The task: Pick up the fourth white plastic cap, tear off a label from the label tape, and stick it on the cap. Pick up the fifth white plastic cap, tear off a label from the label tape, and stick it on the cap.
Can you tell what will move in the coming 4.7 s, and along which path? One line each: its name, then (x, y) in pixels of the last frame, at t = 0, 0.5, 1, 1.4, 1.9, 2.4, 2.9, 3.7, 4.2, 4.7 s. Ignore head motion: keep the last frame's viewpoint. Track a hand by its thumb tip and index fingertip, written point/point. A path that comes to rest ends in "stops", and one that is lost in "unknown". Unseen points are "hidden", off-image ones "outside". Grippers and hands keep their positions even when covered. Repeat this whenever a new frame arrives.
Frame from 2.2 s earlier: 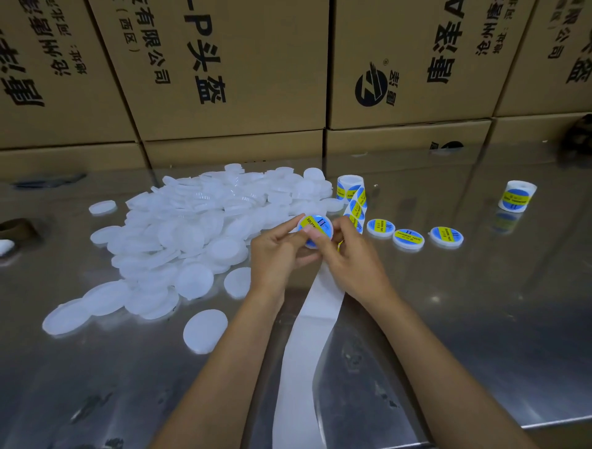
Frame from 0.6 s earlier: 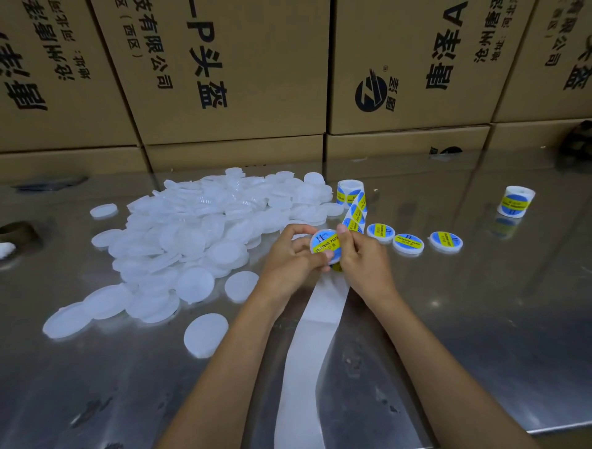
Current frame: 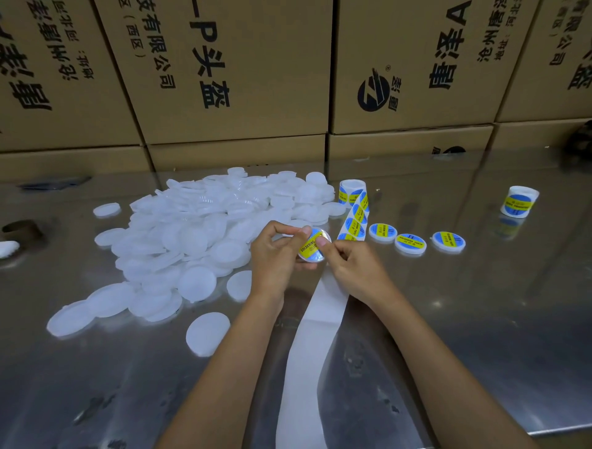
white plastic cap with label: (313, 244) (320, 236) (377, 223) (423, 248) stops
white plastic cap: (240, 286) (240, 286) (240, 286) (240, 286) (269, 274) (295, 262) (287, 242) (300, 237) (301, 240) (302, 234)
roll of label tape with trailing backing strip: (328, 295) (328, 295) (328, 295) (328, 295) (328, 295) (337, 294) (334, 295) (337, 290) (309, 287) (310, 290)
left hand: (310, 228)/(300, 233) (314, 236)/(313, 219) (297, 236)/(298, 223) (291, 255)/(305, 243) (300, 268)/(303, 253) (297, 258)/(280, 251) (292, 240)/(286, 232) (297, 233)/(296, 230) (298, 237)/(301, 234) (298, 237)/(299, 212)
right hand: (317, 237)/(342, 263) (329, 229)/(337, 261) (372, 227)/(363, 238) (373, 234)/(365, 233) (359, 237)/(355, 230) (326, 261)/(340, 248) (319, 266)/(326, 258) (317, 258)/(323, 248) (336, 238)/(337, 233) (328, 238)/(326, 235)

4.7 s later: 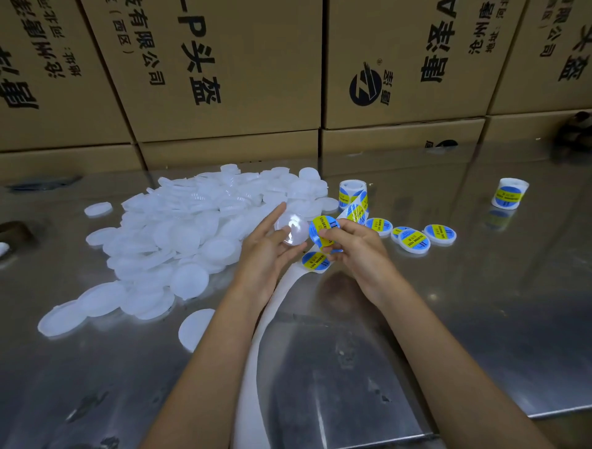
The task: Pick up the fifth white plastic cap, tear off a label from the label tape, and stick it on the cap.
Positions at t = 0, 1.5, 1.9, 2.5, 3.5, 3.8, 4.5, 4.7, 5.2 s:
white plastic cap: (292, 229) (310, 230) (314, 223) (306, 232) (309, 242) (313, 240) (302, 238) (295, 244) (348, 213)
left hand: (289, 232)/(290, 207) (307, 233)/(316, 211) (306, 226)/(311, 203) (306, 226)/(302, 219) (305, 226)/(301, 234) (299, 223)/(309, 230) (311, 230)/(294, 228) (289, 218)/(285, 237) (305, 227)/(301, 216)
right hand: (319, 233)/(317, 230) (310, 228)/(329, 233) (309, 224)/(324, 249) (312, 219)/(326, 253) (302, 227)/(328, 258) (308, 226)/(331, 259) (315, 220)/(303, 256) (297, 235)/(298, 270) (351, 217)/(345, 238)

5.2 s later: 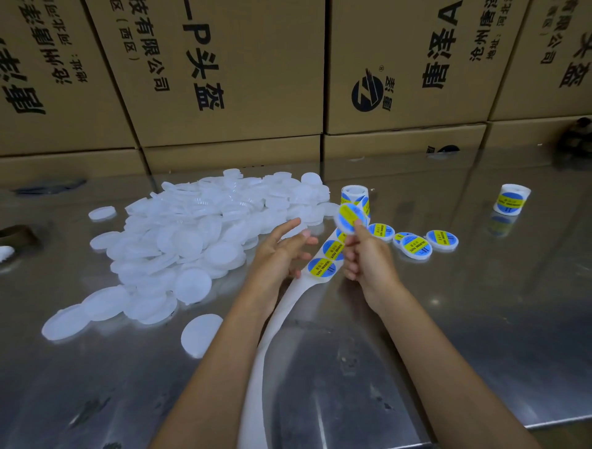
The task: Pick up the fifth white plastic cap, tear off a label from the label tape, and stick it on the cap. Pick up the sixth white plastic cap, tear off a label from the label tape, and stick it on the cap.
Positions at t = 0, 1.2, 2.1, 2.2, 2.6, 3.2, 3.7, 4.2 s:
white plastic cap: (351, 218) (401, 244) stops
white plastic cap: (202, 335) (242, 305) (291, 238) (294, 234) (294, 232) (297, 237) stops
roll of label tape with trailing backing strip: (298, 289) (293, 291) (312, 293) (311, 291) (299, 288) (297, 288) (299, 289) (309, 291)
left hand: (307, 233)/(303, 221) (249, 293)/(235, 279) (298, 234)/(294, 228) (296, 228)/(297, 223) (295, 223)/(293, 225) (294, 231)/(297, 230) (289, 232)/(294, 233) (290, 232)/(290, 227)
right hand: (353, 223)/(348, 244) (302, 275)/(317, 247) (312, 276)/(315, 249) (311, 276)/(315, 249) (312, 269)/(317, 254) (314, 271)/(318, 257) (316, 265)/(320, 261) (317, 262)/(314, 257)

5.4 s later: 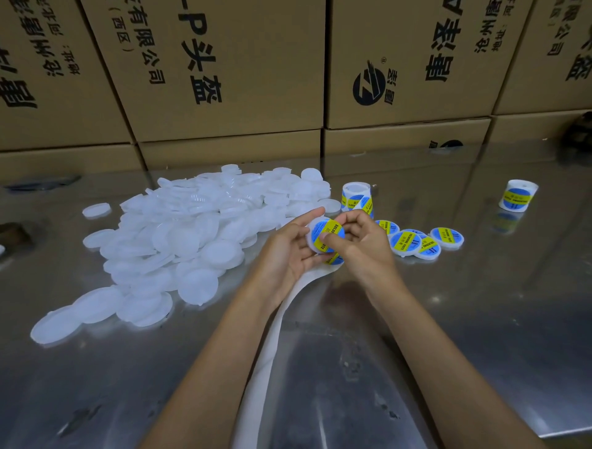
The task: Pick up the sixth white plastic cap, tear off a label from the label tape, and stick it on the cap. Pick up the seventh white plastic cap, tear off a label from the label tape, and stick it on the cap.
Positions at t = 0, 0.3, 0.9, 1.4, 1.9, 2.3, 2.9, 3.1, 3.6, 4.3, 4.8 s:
white plastic cap: (322, 234) (323, 235) (323, 232) (326, 241) (323, 240) (325, 241) (328, 245) (327, 245) (324, 232) (384, 230) (380, 236)
white plastic cap: hidden hidden hidden hidden hidden (292, 226) (292, 226) (292, 226) (292, 226) (292, 226) (298, 240)
roll of label tape with trailing backing strip: (301, 282) (301, 282) (301, 282) (301, 282) (301, 282) (301, 282) (301, 282) (301, 282) (301, 282) (301, 282) (336, 286)
left hand: (307, 234)/(324, 213) (309, 234)/(326, 213) (305, 226)/(324, 212) (312, 231)/(330, 225) (326, 244)/(330, 221) (315, 226)/(329, 223) (332, 251)/(338, 226) (333, 245)/(333, 227) (312, 226)/(318, 220) (281, 243)/(277, 213) (298, 244)/(291, 245)
right hand: (323, 236)/(334, 225) (323, 236)/(335, 225) (305, 235)/(343, 236) (320, 230)/(350, 256) (338, 220)/(338, 251) (309, 240)/(338, 256) (339, 225)/(348, 257) (342, 220)/(338, 254) (323, 225)/(337, 255) (386, 230)/(378, 230) (341, 251)/(342, 242)

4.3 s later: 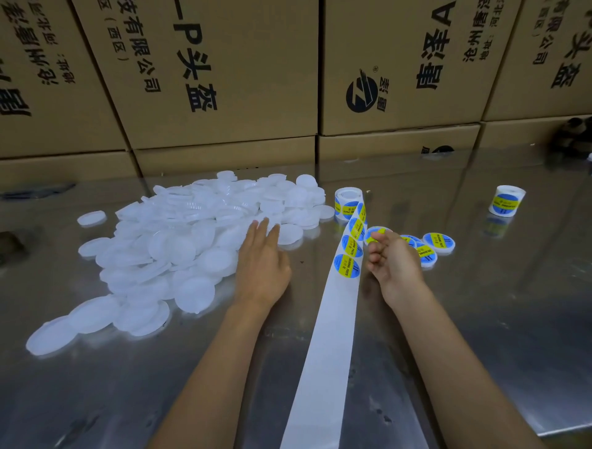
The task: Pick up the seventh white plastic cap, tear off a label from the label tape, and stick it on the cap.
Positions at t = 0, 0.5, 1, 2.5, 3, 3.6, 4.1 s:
white plastic cap: (377, 237) (373, 244) (369, 250) stops
white plastic cap: (290, 235) (293, 248) (274, 239) (292, 249) (290, 240) stops
roll of label tape with trailing backing strip: (340, 296) (332, 293) (289, 289) (297, 305) (302, 302) (294, 305) (307, 301)
left hand: (277, 250)/(273, 221) (294, 250)/(287, 252) (278, 247)/(272, 234) (293, 241)/(293, 237) (290, 237)/(294, 235) stops
right hand: (380, 236)/(372, 237) (336, 258)/(337, 248) (310, 266)/(324, 251) (311, 276)/(315, 270) (321, 262)/(321, 267) (309, 266)/(315, 264) (310, 272)/(317, 262)

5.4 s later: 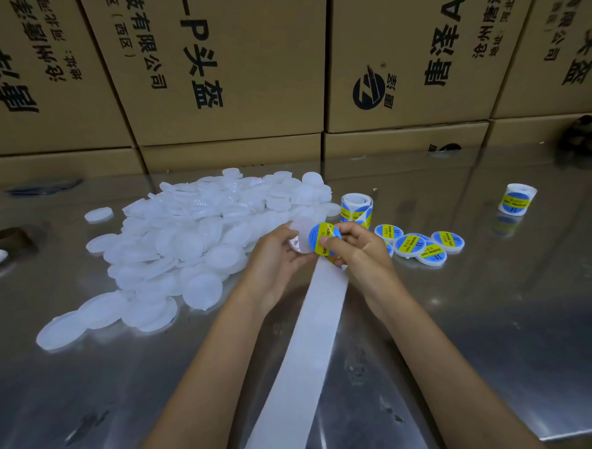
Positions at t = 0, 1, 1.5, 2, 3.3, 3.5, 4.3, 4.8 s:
white plastic cap: (302, 235) (324, 240) (319, 233) (321, 229) (332, 237) (337, 236) (316, 244) (322, 238)
left hand: (295, 235)/(310, 225) (307, 235)/(327, 231) (308, 230)/(328, 228) (306, 229)/(328, 228) (312, 216)/(323, 222) (330, 237)/(329, 220) (310, 218)/(301, 234) (333, 253)/(332, 222)
right hand: (322, 239)/(327, 235) (322, 236)/(327, 234) (316, 231)/(344, 227) (315, 232)/(337, 252) (317, 232)/(337, 251) (340, 218)/(346, 254) (321, 231)/(339, 262) (340, 222)/(327, 243)

